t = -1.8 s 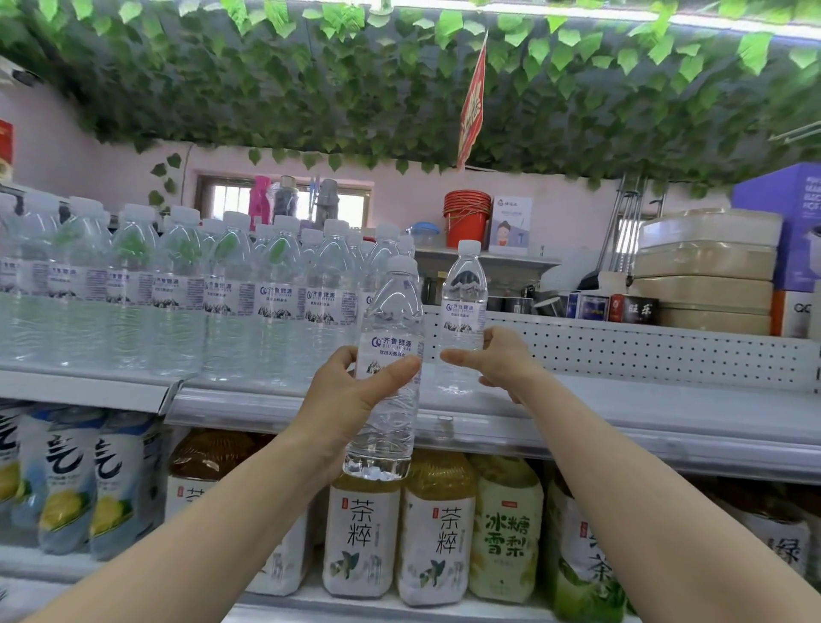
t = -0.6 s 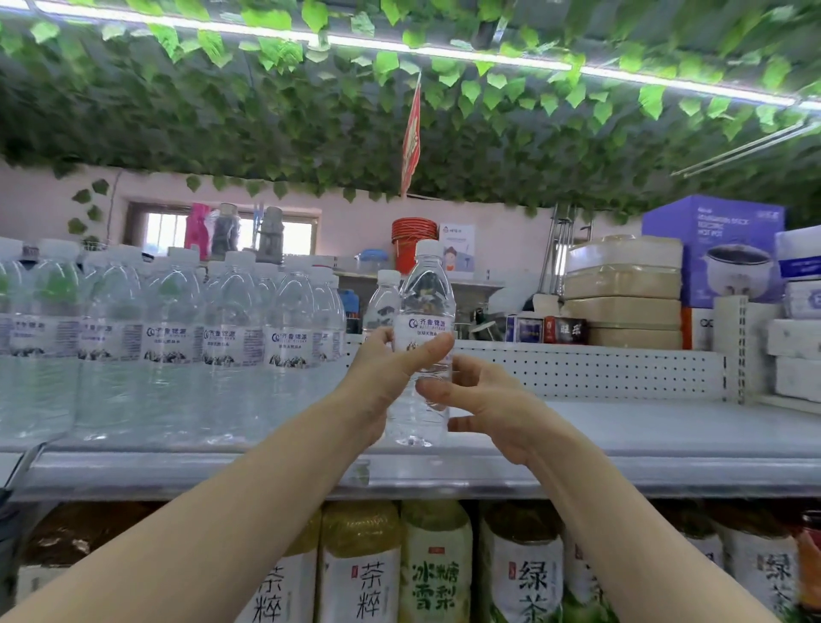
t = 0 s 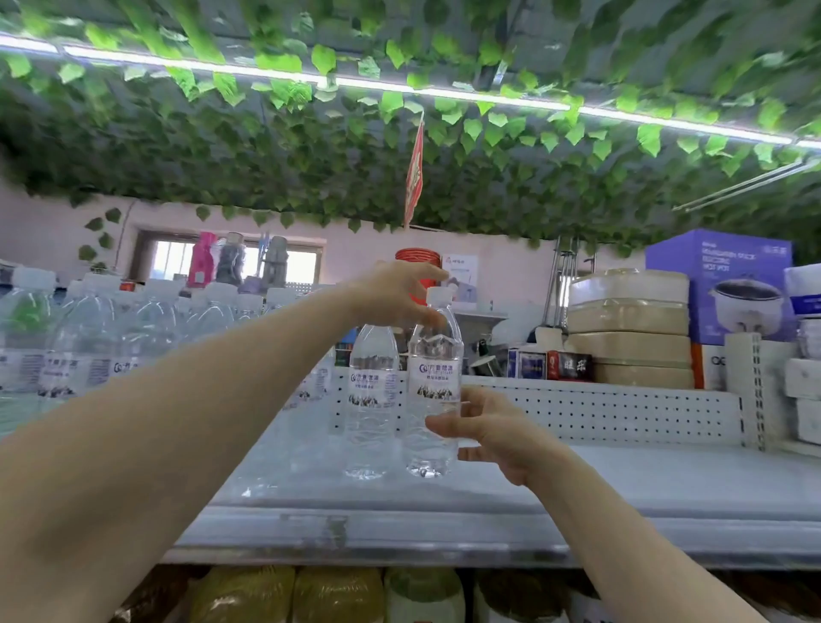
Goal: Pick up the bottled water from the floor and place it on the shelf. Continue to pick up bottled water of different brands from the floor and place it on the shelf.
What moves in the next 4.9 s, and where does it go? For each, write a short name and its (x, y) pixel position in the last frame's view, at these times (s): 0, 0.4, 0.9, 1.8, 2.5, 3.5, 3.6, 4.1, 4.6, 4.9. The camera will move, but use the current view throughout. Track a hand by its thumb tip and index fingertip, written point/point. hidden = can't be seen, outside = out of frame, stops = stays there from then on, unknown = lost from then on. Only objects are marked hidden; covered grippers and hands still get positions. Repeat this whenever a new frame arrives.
clear water bottle with white cap: (372, 396) (372, 396) (372, 396) (363, 384) (361, 387) (354, 389) (354, 389) (354, 389) hidden hidden
clear water bottle with white cap: (434, 383) (420, 395) (411, 392) (408, 394) (406, 390) (404, 385) (404, 385) (404, 385) hidden hidden
left hand: (451, 324)/(445, 277) (434, 341)/(433, 307) (405, 323)/(399, 290) (386, 326)/(374, 308) (377, 351)/(373, 309) (396, 333)/(375, 312) (396, 337)/(373, 317) outside unknown
right hand: (426, 427)/(429, 405) (412, 437)/(418, 415) (402, 433)/(409, 408) (400, 432)/(406, 408) (398, 429)/(404, 406) (430, 389)/(455, 374) (443, 385)/(468, 367) outside unknown

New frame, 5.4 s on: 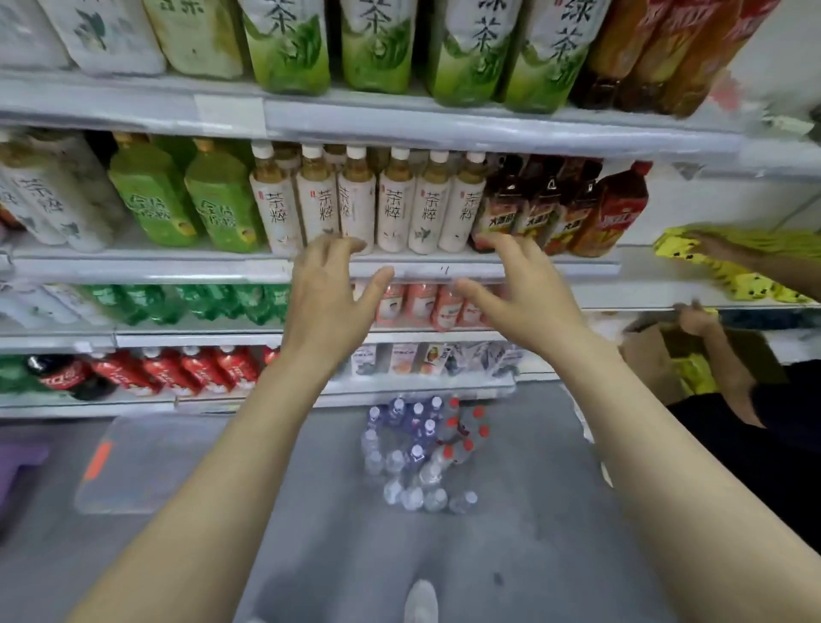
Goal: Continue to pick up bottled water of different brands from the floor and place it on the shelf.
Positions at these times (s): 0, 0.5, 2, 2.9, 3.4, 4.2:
clear water bottle with white cap: (412, 497) (412, 497) (412, 497) (399, 506) (398, 448) outside
clear water bottle with white cap: (393, 492) (393, 492) (393, 492) (372, 524) (357, 457) outside
left hand: (383, 270)/(360, 248) (392, 342)/(378, 328) (398, 496)/(389, 478) (375, 492)/(371, 499) (354, 398)/(363, 412) outside
right hand: (458, 278)/(481, 234) (436, 345)/(447, 319) (402, 501)/(422, 487) (398, 491)/(399, 492) (397, 410)/(392, 408) unknown

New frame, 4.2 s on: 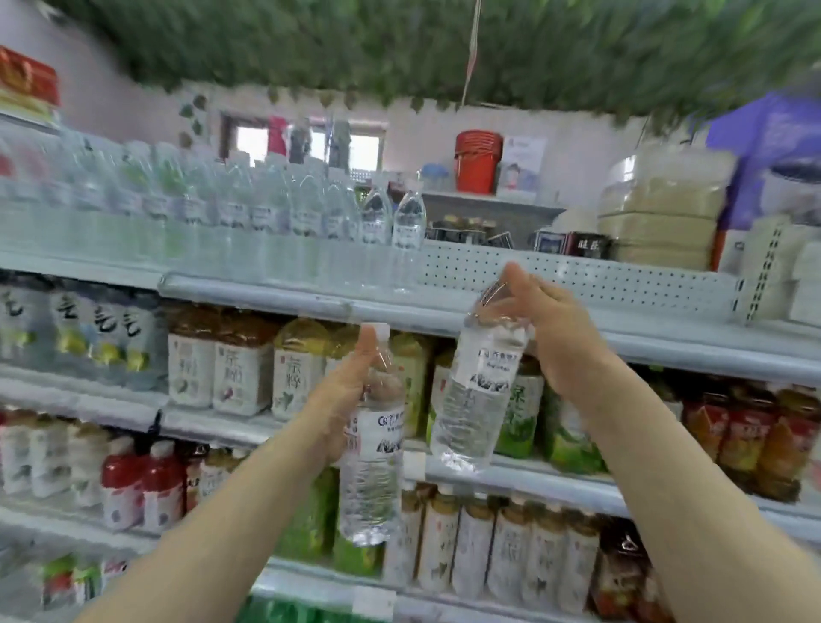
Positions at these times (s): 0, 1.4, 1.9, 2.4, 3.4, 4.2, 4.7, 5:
clear water bottle with white cap: (484, 372) (419, 241) (417, 241) (367, 234) (352, 230) stops
clear water bottle with white cap: (373, 437) (339, 315) (334, 315) (317, 316) (318, 300) (409, 243) (411, 224) (402, 234)
left hand: (378, 327)/(398, 377) (338, 216)/(352, 255) (333, 217)/(349, 255) (314, 221)/(332, 256) (319, 203)/(332, 242) (425, 177)/(424, 183) (421, 175)/(419, 144) (415, 205)/(413, 160)
right hand: (500, 263)/(486, 303) (421, 176)/(419, 197) (414, 276)/(420, 262) (359, 265)/(379, 264) (361, 247)/(380, 246) (392, 262)/(408, 245) (403, 238)/(407, 232) (392, 249)/(398, 243)

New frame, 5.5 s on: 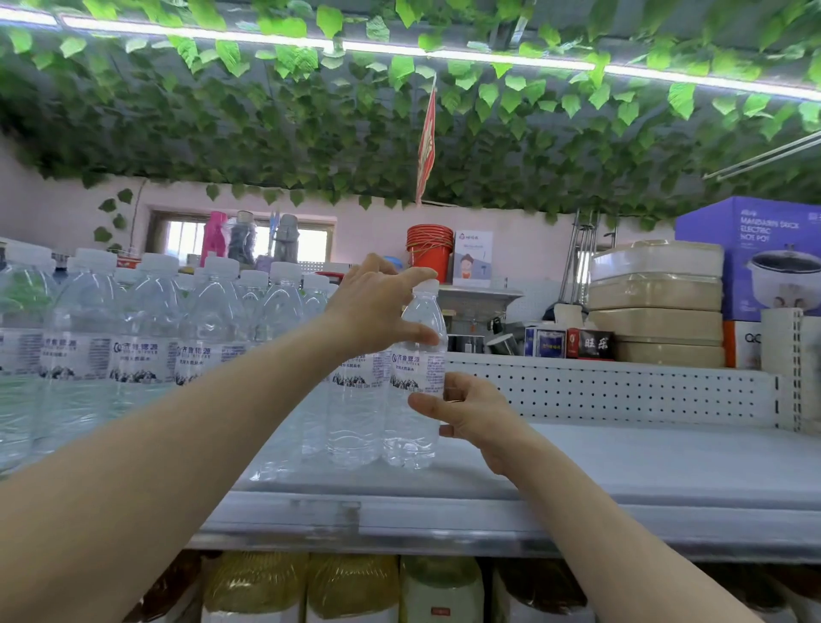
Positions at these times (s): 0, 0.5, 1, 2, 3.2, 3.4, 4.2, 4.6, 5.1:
clear water bottle with white cap: (416, 375) (415, 375) (416, 374) (417, 374) (419, 355) stops
left hand: (443, 334)/(433, 263) (429, 339)/(406, 264) (381, 374)/(384, 264) (373, 366)/(375, 277) (614, 524)/(526, 459) unknown
right hand: (408, 400)/(414, 388) (415, 400)/(424, 388) (407, 414)/(425, 388) (407, 413)/(420, 392) outside/(788, 469) unknown

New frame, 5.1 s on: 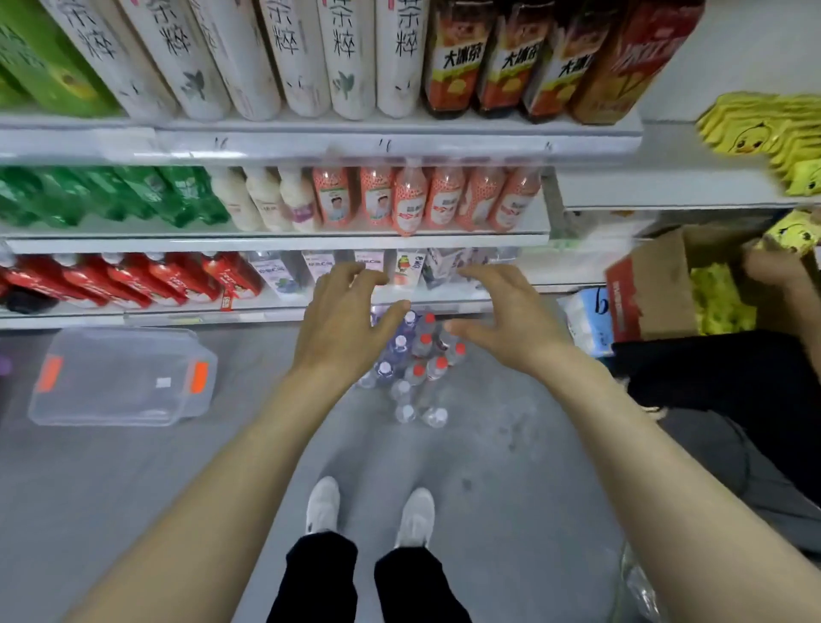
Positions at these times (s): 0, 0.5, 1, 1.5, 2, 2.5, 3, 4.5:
clear water bottle with white cap: (435, 417) (435, 417) (435, 417) (438, 419) (427, 443) (412, 371) hidden hidden
clear water bottle with white cap: (405, 412) (405, 412) (405, 412) (401, 415) (376, 453) (312, 386) outside hidden
left hand: (399, 303)/(382, 279) (404, 405)/(392, 392) (414, 431)/(405, 401) (408, 426)/(400, 405) (380, 442)/(375, 437) (315, 328)/(329, 328) unknown
right hand: (448, 325)/(459, 270) (440, 407)/(452, 385) (426, 432)/(447, 408) (430, 426)/(442, 414) (427, 442)/(431, 429) (403, 333)/(412, 338) unknown

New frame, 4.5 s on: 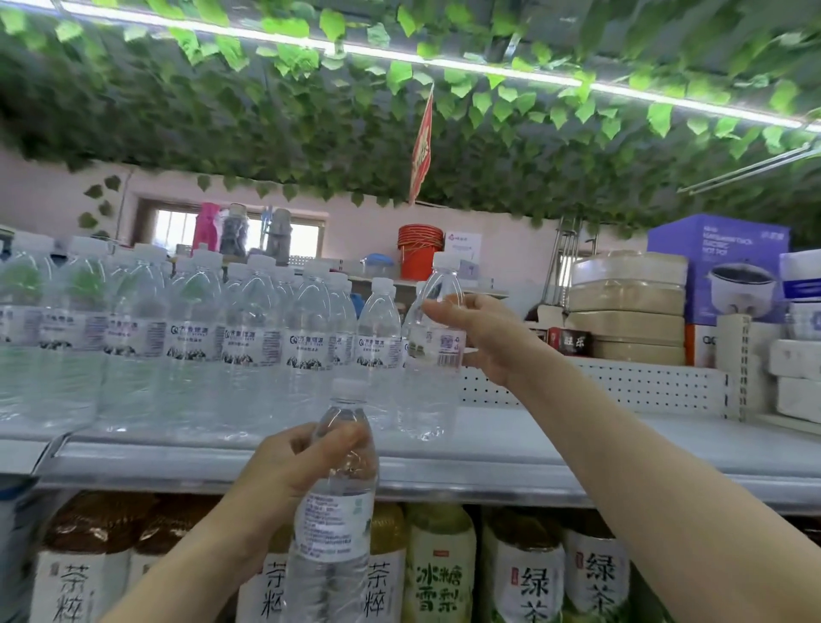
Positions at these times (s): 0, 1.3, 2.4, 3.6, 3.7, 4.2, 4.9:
clear water bottle with white cap: (435, 347) (389, 356) (368, 358) (490, 327) stops
clear water bottle with white cap: (333, 514) (285, 549) (290, 540) (474, 420) (475, 420) (490, 411) (471, 393)
left hand: (363, 431)/(375, 449) (317, 460)/(335, 470) (320, 462)/(333, 470) (477, 310)/(484, 335) (522, 320)/(496, 332) (515, 335)/(492, 291) (489, 317)/(481, 276)
right hand: (418, 308)/(432, 306) (373, 285)/(383, 290) (350, 284)/(388, 304) (494, 448)/(456, 455) (477, 473)/(468, 447) (487, 446)/(474, 429) (477, 411)/(456, 403)

